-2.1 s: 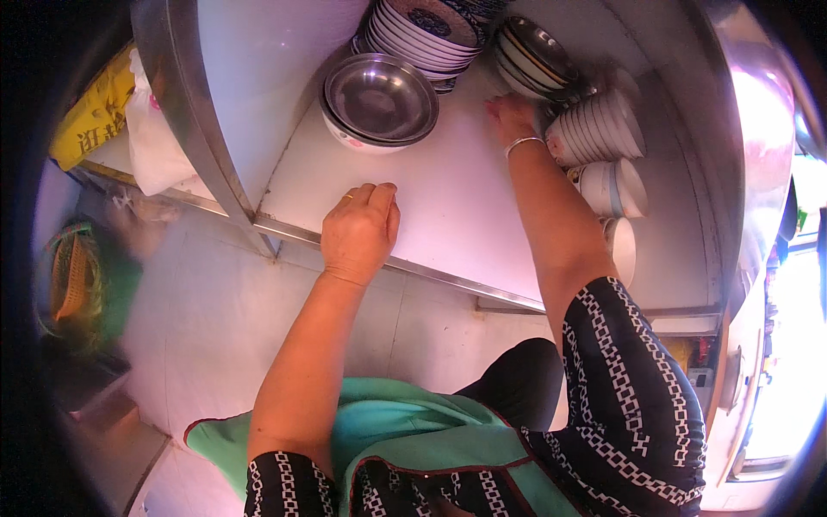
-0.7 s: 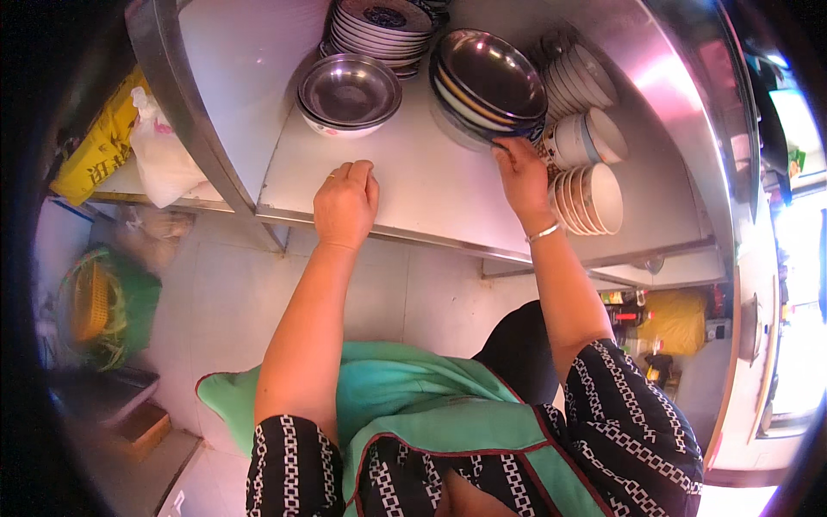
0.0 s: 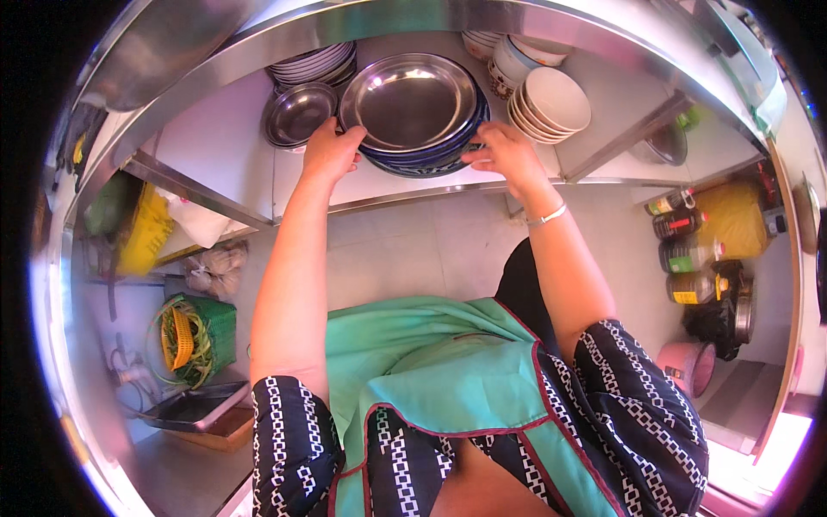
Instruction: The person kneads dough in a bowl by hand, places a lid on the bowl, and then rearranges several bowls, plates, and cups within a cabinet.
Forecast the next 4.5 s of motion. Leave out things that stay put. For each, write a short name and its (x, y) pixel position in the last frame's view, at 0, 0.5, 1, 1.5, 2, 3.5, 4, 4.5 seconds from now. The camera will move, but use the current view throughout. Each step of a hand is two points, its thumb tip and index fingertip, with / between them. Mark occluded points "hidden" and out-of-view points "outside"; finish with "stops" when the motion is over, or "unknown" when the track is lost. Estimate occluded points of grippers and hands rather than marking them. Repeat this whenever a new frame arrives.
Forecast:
stack of steel and blue-rimmed plates: (412, 107) (405, 89) (318, 127) (303, 122) (295, 126) (417, 55) (439, 45) (456, 42)
blue and white patterned dish: (420, 165) (415, 155) (415, 155) (422, 119) (425, 117) (418, 94) (433, 78) (447, 79)
large clear glass bowl: hidden hidden hidden hidden (404, 159) (418, 128) (390, 147) (391, 154)
left hand: (365, 126)/(356, 128) (349, 113)/(339, 107) (291, 184)/(296, 181) (281, 177)/(286, 172) (275, 179)/(281, 179) (382, 160)/(374, 157) (343, 190)/(328, 176) (344, 200)/(328, 185)
right hand: (483, 128)/(474, 127) (469, 114)/(463, 117) (470, 99)/(487, 92) (467, 101)/(479, 87) (470, 89)/(471, 95) (476, 71)/(461, 75) (483, 63)/(473, 66) (476, 78)/(471, 81)

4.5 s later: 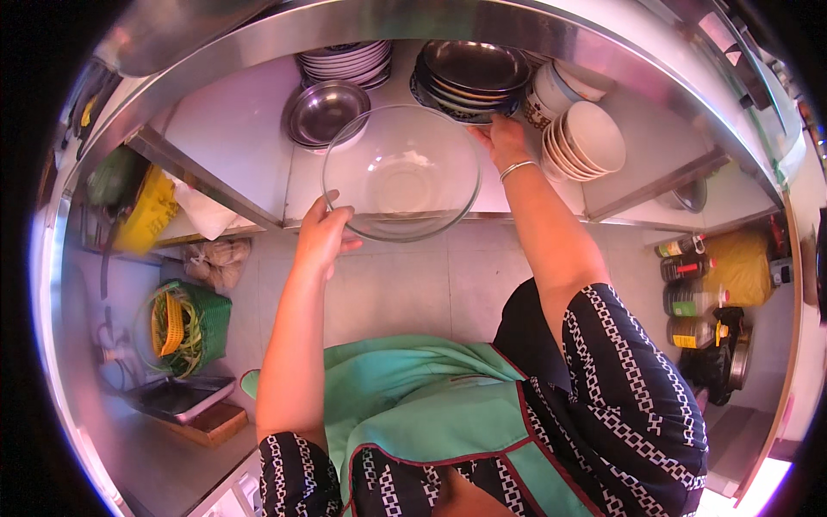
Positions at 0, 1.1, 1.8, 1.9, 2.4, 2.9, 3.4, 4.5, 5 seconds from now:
stack of steel and blue-rimmed plates: (474, 74) (453, 70) (453, 70) (453, 70) (460, 63) (456, 91) (348, 238) (346, 295) (284, 346)
blue and white patterned dish: (463, 109) (453, 105) (453, 105) (453, 105) (460, 100) (455, 129) (356, 278) hidden hidden
large clear glass bowl: (402, 173) (396, 172) (389, 174) (390, 174) (394, 174) (360, 258) (289, 313) (247, 323) (247, 323)
left hand: (350, 208)/(338, 193) (350, 205)/(343, 194) (348, 205)/(346, 201) (349, 204)/(347, 199) (370, 212)/(353, 196) (316, 305)/(311, 261) (267, 345)/(263, 317) (268, 377)/(260, 374) (351, 215)/(354, 200)
right hand: (491, 111)/(486, 113) (491, 138)/(493, 134) (475, 112)/(465, 118) (477, 112)/(466, 118) (492, 105)/(481, 109) (497, 139)/(486, 134) (486, 243)/(466, 226) (376, 308)/(374, 306) (401, 257)/(394, 254)

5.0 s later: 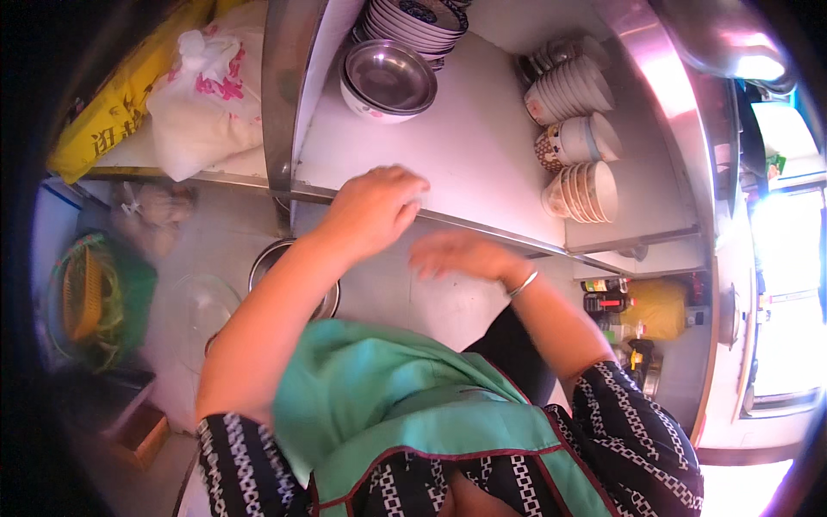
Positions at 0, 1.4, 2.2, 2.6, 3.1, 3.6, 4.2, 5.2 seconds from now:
left hand: (409, 204)/(415, 188) (351, 266)/(358, 251) (350, 274)/(357, 253) (348, 275)/(355, 254) (348, 276)/(356, 254) (349, 274)/(356, 253) (347, 271)/(353, 250) (349, 267)/(354, 248)
right hand: (429, 262)/(413, 256) (629, 35)/(623, 19) (616, 33)/(609, 18) (608, 29)/(601, 15) (595, 26)/(589, 11) unknown

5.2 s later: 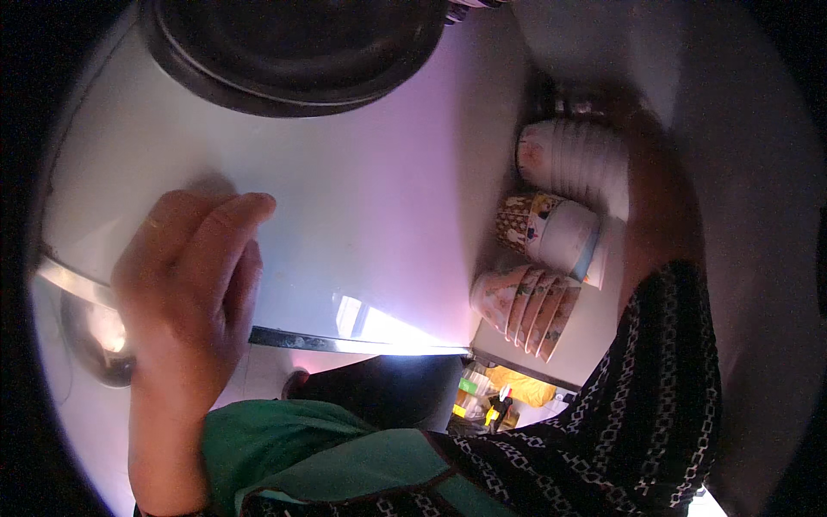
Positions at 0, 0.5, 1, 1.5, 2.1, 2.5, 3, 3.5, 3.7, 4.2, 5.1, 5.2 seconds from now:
white bowl with pink rim: hidden hidden hidden hidden (566, 232) (550, 267) (568, 200) stops
small amber glass bowl: hidden hidden hidden hidden (591, 273) (553, 297) (557, 326) stops
stack of small steel bowls on a steel dish: (563, 100) (563, 100) (563, 100) (563, 100) (563, 100) (563, 100) (601, 118) (619, 125) (624, 128) (590, 103) (495, 104) (489, 103)
left hand: (227, 240)/(250, 209) (227, 239)/(248, 209) (221, 238)/(242, 208) (222, 235)/(233, 211) (393, 204)/(412, 188) (397, 200)/(415, 187) (387, 241)/(413, 214) (368, 265)/(406, 230) (386, 266)/(414, 250) (386, 228)/(412, 210) (359, 125)/(365, 120) (357, 122)/(362, 115)

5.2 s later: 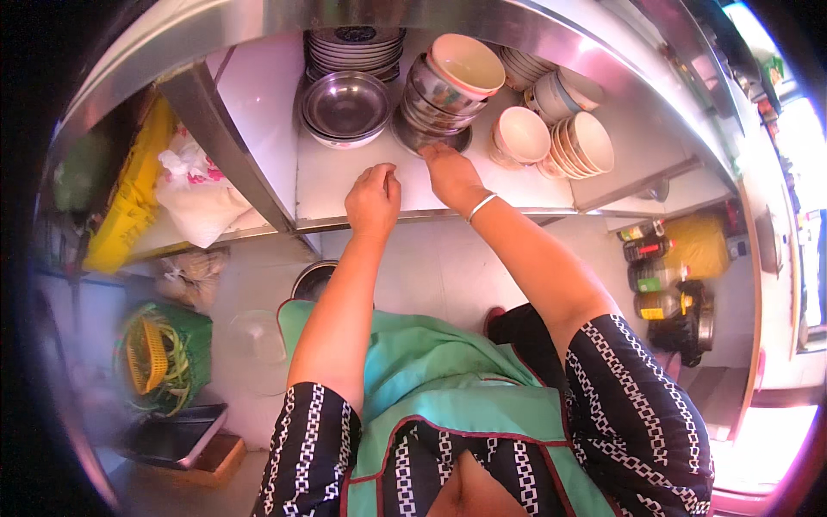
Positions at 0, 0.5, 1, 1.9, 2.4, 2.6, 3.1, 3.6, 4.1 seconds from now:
stack of small steel bowls on a steel dish: (437, 109) (434, 149) (434, 149) (434, 149) (434, 149) (426, 147) (422, 142) (415, 140) (411, 137)
nested cream and orange bowls: (464, 69) (430, 99) (415, 107) (490, 120) (503, 123) stops
left hand: (389, 178)/(389, 171) (362, 100)/(359, 94) (384, 73)/(374, 53) (457, 90)/(456, 86) (363, 80)/(350, 67) (350, 99)/(339, 91) (361, 99)/(349, 101) (354, 107)/(353, 101) (354, 109)/(350, 105)
right hand: (434, 169)/(429, 157) (469, 147)/(464, 147) (445, 110)/(449, 105) (501, 147)/(508, 140) (467, 150)/(467, 129) (439, 147)/(437, 120) (425, 159)/(456, 116) (411, 161)/(448, 113) (410, 164)/(447, 116)

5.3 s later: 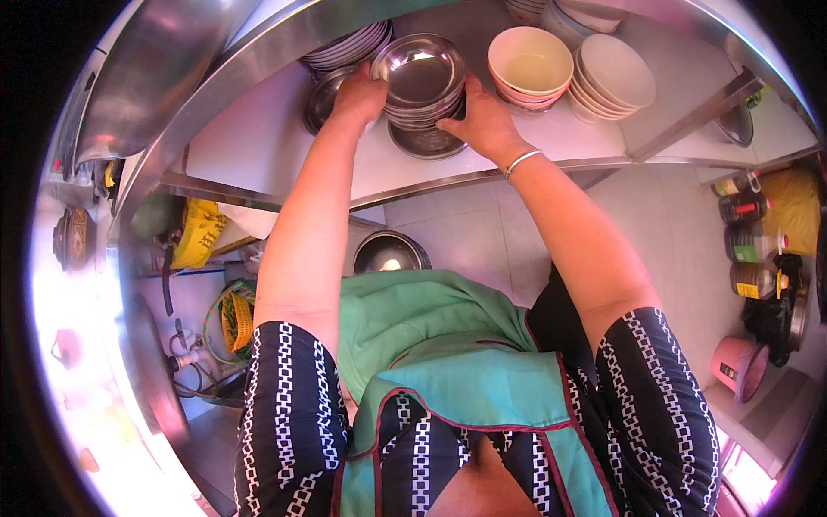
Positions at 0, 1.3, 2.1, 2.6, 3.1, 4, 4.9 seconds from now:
white bowl with pink rim: (531, 101) (531, 101) (531, 101) (531, 101) (531, 101) (531, 101) (502, 18)
stack of small steel bowls on a steel dish: (423, 90) (438, 114) stops
nested cream and orange bowls: (530, 62) (530, 62) (522, 61) (491, 30) (426, 43) (422, 51) (419, 52)
left hand: (381, 81)/(375, 64) (370, 114)/(361, 93) (504, 67)/(489, 61) (459, 35)/(446, 15) (397, 53)/(384, 39) (399, 61)/(368, 45) (403, 84)/(407, 56)
right hand: (442, 123)/(465, 76) (533, 86)/(532, 62) (548, 103)/(570, 67) (513, 62)/(550, 12) (458, 84)/(485, 28) (502, 67)/(517, 32) (512, 33)/(508, 25)

